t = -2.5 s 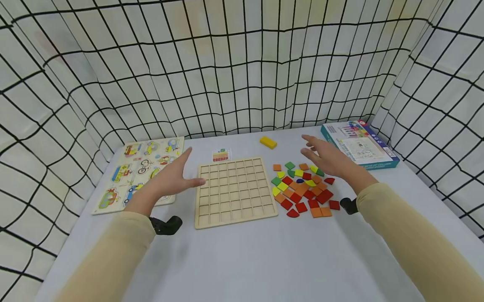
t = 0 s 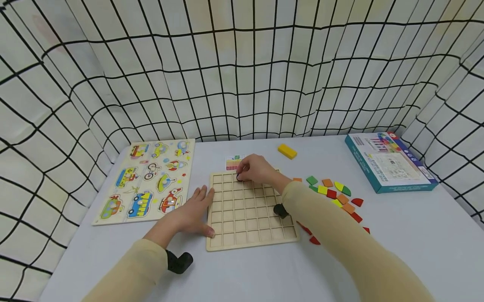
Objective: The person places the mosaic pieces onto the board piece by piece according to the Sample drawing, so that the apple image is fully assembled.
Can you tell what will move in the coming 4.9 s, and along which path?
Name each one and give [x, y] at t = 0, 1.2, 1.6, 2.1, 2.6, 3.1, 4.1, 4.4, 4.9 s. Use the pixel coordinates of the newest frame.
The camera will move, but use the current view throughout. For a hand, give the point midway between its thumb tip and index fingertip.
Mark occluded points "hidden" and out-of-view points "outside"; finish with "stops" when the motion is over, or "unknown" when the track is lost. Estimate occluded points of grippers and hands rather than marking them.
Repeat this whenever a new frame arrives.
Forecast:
green quarter-circle mosaic piece: [313, 189] [313, 189] [313, 189] [312, 187] [289, 179] [250, 176] stops
right hand: [229, 177] [241, 178] [293, 170] [300, 188] [275, 176] [241, 173] [242, 173] [263, 170] [298, 176]

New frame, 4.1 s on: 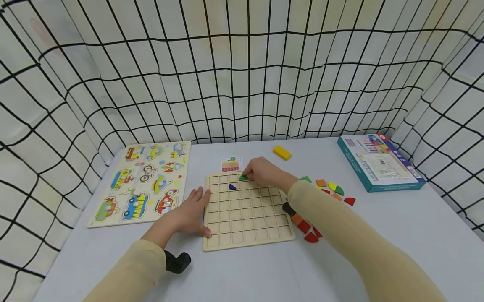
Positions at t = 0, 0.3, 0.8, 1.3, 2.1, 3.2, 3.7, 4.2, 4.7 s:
green square mosaic piece: [306, 179] [306, 179] [306, 179] [305, 179] [256, 175] [251, 176] stops
right hand: [237, 174] [259, 170] [293, 177] [294, 180] [248, 172] [245, 172] [279, 178] [289, 188] [324, 188]

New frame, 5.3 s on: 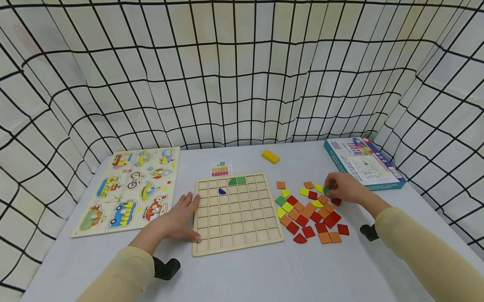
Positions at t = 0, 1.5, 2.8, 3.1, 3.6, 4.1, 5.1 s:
green quarter-circle mosaic piece: [327, 190] [241, 188] stops
green mosaic piece: [281, 200] [281, 200] [280, 200] [280, 200] [248, 190] [234, 188] [232, 189]
right hand: [314, 190] [235, 185] [270, 201] [270, 197] [239, 186] [225, 184] [232, 185]

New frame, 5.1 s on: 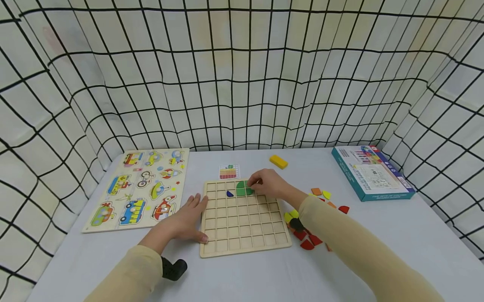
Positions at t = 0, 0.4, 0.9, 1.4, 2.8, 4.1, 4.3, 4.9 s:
yellow quarter-circle mosaic piece: hidden hidden hidden [293, 199] [292, 198] [234, 198] [225, 198] [213, 202]
right hand: [240, 187] [239, 193] [266, 190] [296, 191] [282, 198] [225, 196] [217, 196] [205, 198]

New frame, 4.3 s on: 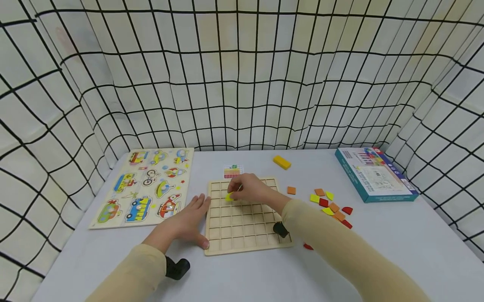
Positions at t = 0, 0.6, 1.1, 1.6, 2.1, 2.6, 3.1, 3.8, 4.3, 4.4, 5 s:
yellow quarter-circle mosaic piece: [229, 197] [217, 201] stops
yellow square mosaic piece: [315, 198] [315, 198] [315, 198] [315, 198] [314, 198] [314, 198] [315, 197] [264, 194] [230, 199] [227, 200] [224, 202]
right hand: [221, 195] [210, 197] [207, 200] [210, 199] [265, 186] [301, 198] [303, 199] [256, 192] [222, 196] [220, 196] [217, 199]

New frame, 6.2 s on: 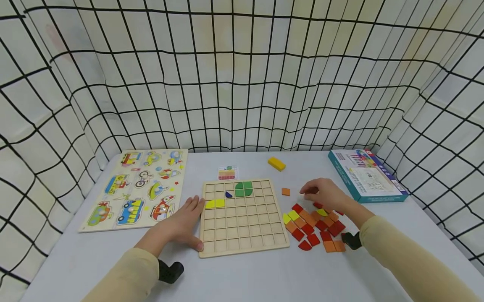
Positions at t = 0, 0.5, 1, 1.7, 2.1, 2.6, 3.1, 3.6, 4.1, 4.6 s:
yellow square mosaic piece: [321, 211] [320, 211] [322, 209] [269, 192] [243, 197] [230, 202] stops
right hand: [291, 196] [309, 212] [309, 209] [257, 193] [234, 196] [222, 200] [221, 201] [223, 201] [265, 194] [273, 216]

